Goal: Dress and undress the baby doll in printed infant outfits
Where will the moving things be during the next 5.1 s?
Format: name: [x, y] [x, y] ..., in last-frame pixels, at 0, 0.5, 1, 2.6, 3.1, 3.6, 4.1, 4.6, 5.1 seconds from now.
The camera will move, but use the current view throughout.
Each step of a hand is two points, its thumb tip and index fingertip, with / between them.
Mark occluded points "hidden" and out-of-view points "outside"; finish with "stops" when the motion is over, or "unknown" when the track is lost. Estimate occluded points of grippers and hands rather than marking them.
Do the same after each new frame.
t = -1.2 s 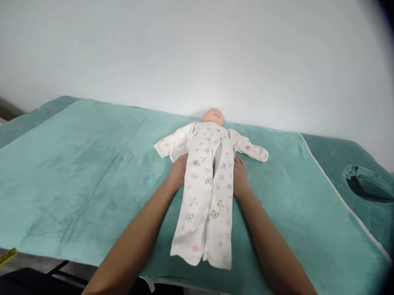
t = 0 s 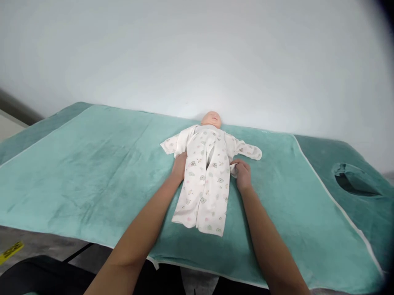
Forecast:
baby doll: [207, 153] [208, 153] [209, 154] [207, 158] [207, 158] [206, 158] [203, 159] [204, 160] [207, 164]
white printed baby shirt: [209, 140] [211, 140] [208, 143] [208, 148] [207, 149] [207, 148] [204, 148] [205, 150] [206, 153]
white printed baby pants: [204, 180] [205, 180] [205, 185] [205, 185] [205, 185] [204, 187] [195, 190] [195, 203] [197, 233]
right hand: [237, 166]/[232, 167] [238, 166]/[233, 168] [239, 168]/[234, 169] [240, 165]/[237, 172] [245, 182]/[241, 185] [223, 183]/[216, 172] [212, 183]/[206, 179] [218, 184]/[215, 183] [246, 191]/[239, 190]

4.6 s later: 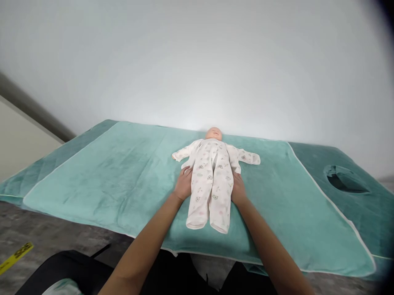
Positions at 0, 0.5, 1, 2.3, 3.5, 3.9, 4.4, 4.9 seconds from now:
white printed baby shirt: [213, 153] [214, 156] [214, 156] [216, 155] [215, 161] stops
white printed baby pants: [211, 185] [216, 192] [216, 192] [216, 192] [216, 192] [218, 209] [215, 214] [217, 214]
left hand: [199, 180]/[202, 178] [179, 170]/[184, 169] [184, 166]/[183, 167] [213, 166]/[213, 167] [197, 188]/[197, 184] [208, 232]/[214, 225] [209, 246]/[215, 241] [207, 198]/[211, 191]
right hand: [225, 181]/[222, 181] [248, 187]/[242, 187] [240, 172]/[244, 177] [240, 161]/[238, 158] [236, 187]/[234, 179] [228, 235]/[224, 227] [235, 251]/[231, 252] [236, 186]/[237, 179]

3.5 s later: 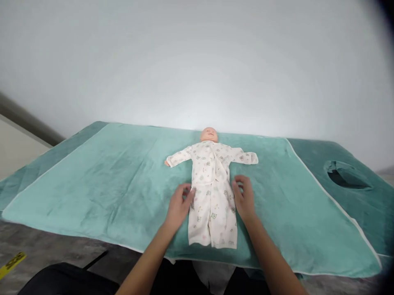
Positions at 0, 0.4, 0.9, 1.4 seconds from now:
white printed baby pants: [212, 211] [214, 219] stops
left hand: [193, 192]/[193, 188] [205, 241]/[212, 233] [206, 257]/[213, 251] [203, 204]/[208, 195]
right hand: [234, 190]/[232, 181] [228, 242]/[223, 234] [235, 261]/[231, 262] [234, 190]/[235, 182]

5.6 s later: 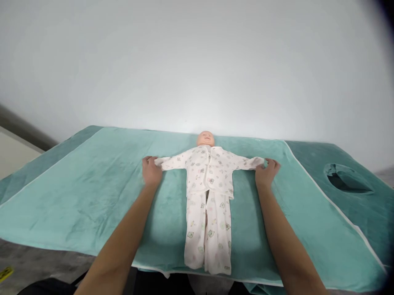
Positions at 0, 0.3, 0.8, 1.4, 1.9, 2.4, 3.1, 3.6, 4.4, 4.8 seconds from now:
left hand: [157, 166]/[156, 159] [166, 160]/[168, 154] [206, 147]/[207, 149] [207, 144]/[208, 145] [207, 145]/[208, 147] [207, 145]/[207, 146] [207, 144]/[207, 144] [207, 146]/[206, 142] stops
right hand: [259, 165]/[260, 160] [253, 164]/[252, 163] [210, 149]/[214, 153] [210, 145]/[210, 148] [210, 145]/[210, 146] [209, 147]/[210, 149] stops

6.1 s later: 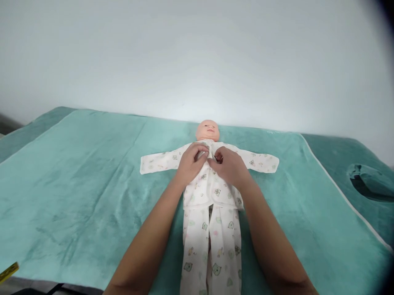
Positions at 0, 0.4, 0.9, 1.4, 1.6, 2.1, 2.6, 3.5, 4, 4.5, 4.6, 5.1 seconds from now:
left hand: [207, 155]/[210, 154] [211, 156]/[211, 156] [211, 151]/[209, 157] [209, 152]/[211, 155] [210, 155]/[211, 157] [211, 154]/[212, 156] [209, 155]/[210, 152] [209, 175]/[213, 178] [214, 179]/[214, 178] [213, 175]/[214, 177] stops
right hand: [211, 160]/[218, 162] [216, 154]/[216, 159] [215, 153]/[216, 156] [214, 157]/[216, 155] [214, 158]/[216, 155] [213, 158]/[216, 155] [215, 156]/[215, 154] [211, 186]/[220, 185] [219, 179]/[227, 186] [218, 176]/[220, 181] stops

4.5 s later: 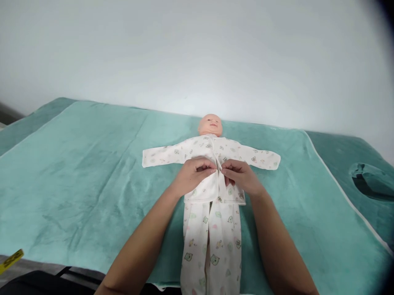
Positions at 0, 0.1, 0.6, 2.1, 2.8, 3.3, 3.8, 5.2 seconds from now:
white printed baby shirt: [214, 167] [213, 167] [215, 167] [215, 166] [215, 166] [216, 169] [219, 181] [219, 181]
white printed baby pants: [211, 247] [211, 247] [211, 247] [211, 247] [211, 247] [211, 247] [212, 236] [214, 256]
left hand: [215, 169]/[216, 172] [215, 169]/[217, 171] [215, 169]/[215, 171] [213, 169]/[212, 168] [152, 166]/[150, 159] [137, 158]/[137, 161] [194, 292]/[201, 268] [189, 235]/[196, 229]
right hand: [220, 170]/[221, 175] [220, 171]/[220, 176] [221, 173]/[219, 177] [217, 170]/[220, 168] [278, 165]/[282, 164] [285, 163]/[282, 165] outside/[217, 293] [243, 278]/[239, 274]

